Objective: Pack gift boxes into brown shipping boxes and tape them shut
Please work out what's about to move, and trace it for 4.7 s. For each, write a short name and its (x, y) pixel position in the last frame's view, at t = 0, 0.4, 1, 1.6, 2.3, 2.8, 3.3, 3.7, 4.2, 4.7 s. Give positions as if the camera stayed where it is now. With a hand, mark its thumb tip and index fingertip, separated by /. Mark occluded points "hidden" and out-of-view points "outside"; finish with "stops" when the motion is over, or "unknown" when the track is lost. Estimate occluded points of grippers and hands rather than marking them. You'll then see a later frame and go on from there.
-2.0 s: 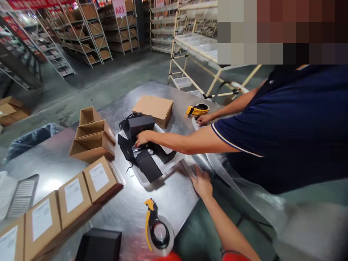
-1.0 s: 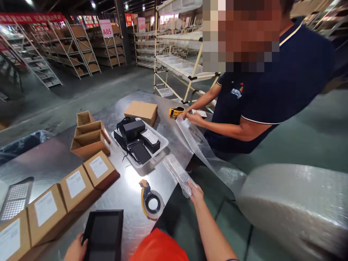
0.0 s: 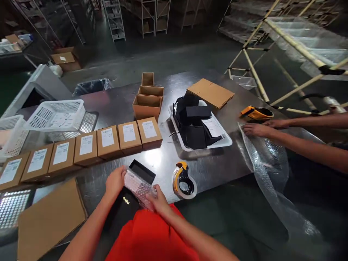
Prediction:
long bubble-wrapped item: (140, 188) (139, 178) (140, 176) (139, 174) (144, 178) (145, 178) (146, 177) (148, 175) (149, 174) (145, 172)
left hand: (125, 173)/(127, 173) (130, 167)/(129, 158) (130, 173)/(126, 165) (127, 175)/(127, 163) (132, 165)/(137, 161) (139, 168)/(143, 158) (140, 171)/(143, 160) (141, 173)/(145, 158) (141, 173)/(143, 160) (135, 168)/(136, 168)

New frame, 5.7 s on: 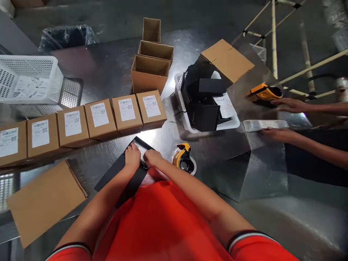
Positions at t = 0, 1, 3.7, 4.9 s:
black gift box with gold logo: (132, 167) (135, 168) (183, 165) (183, 165)
long bubble-wrapped item: (141, 153) hidden hidden (191, 156)
left hand: (135, 150)/(135, 147) (145, 158)/(148, 146) unknown

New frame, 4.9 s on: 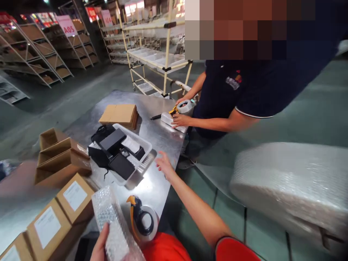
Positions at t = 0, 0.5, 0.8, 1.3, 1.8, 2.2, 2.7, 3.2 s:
long bubble-wrapped item: (115, 226) outside outside (92, 245) (83, 248) (86, 255) stops
yellow tape dispenser: (142, 220) (143, 215) (151, 197) (157, 172) stops
left hand: (110, 221)/(114, 214) (91, 252)/(95, 247) (88, 255)/(92, 250) (90, 245)/(89, 242) (59, 259)/(58, 251) outside/(57, 257) outside/(65, 248) outside/(67, 242)
right hand: (153, 163)/(153, 158) (136, 243)/(137, 233) (150, 212)/(149, 209) (116, 239)/(118, 228) (127, 219)/(126, 215) (119, 234)/(119, 241) (115, 238)/(115, 237) (118, 232)/(117, 230)

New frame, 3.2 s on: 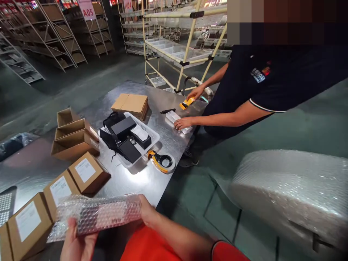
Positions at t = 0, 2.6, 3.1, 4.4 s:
black gift box with gold logo: (106, 243) (106, 243) (106, 243) (85, 252)
long bubble-wrapped item: (98, 215) (108, 210) (117, 202) (112, 229)
right hand: (124, 202)/(123, 202) (125, 213)/(131, 201) (130, 206)/(131, 202) (113, 241)/(119, 218)

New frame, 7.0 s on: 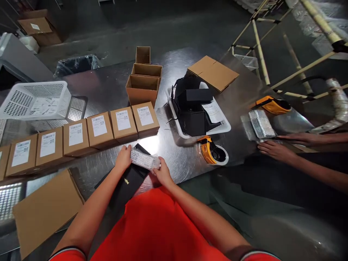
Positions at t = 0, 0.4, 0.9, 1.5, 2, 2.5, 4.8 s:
left hand: (131, 160)/(131, 147) (131, 162)/(131, 151) (131, 161)/(132, 145) (131, 156)/(134, 148) (131, 156)/(135, 148) (131, 154)/(137, 153) unknown
right hand: (154, 169)/(156, 157) (155, 166)/(155, 158) (154, 164)/(157, 162) (151, 168)/(153, 170) (151, 166)/(154, 168) (145, 171)/(150, 172) unknown

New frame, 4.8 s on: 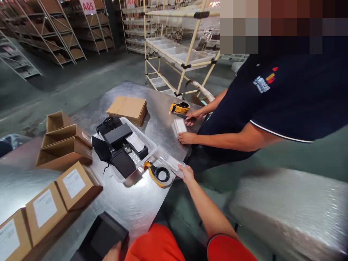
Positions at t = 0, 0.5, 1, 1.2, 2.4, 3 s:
black gift box with gold logo: hidden (106, 233) (96, 253) (92, 254) outside outside
trimmed bubble-wrapped item: (180, 128) (180, 128) (180, 128) (180, 128) (120, 212) (124, 213)

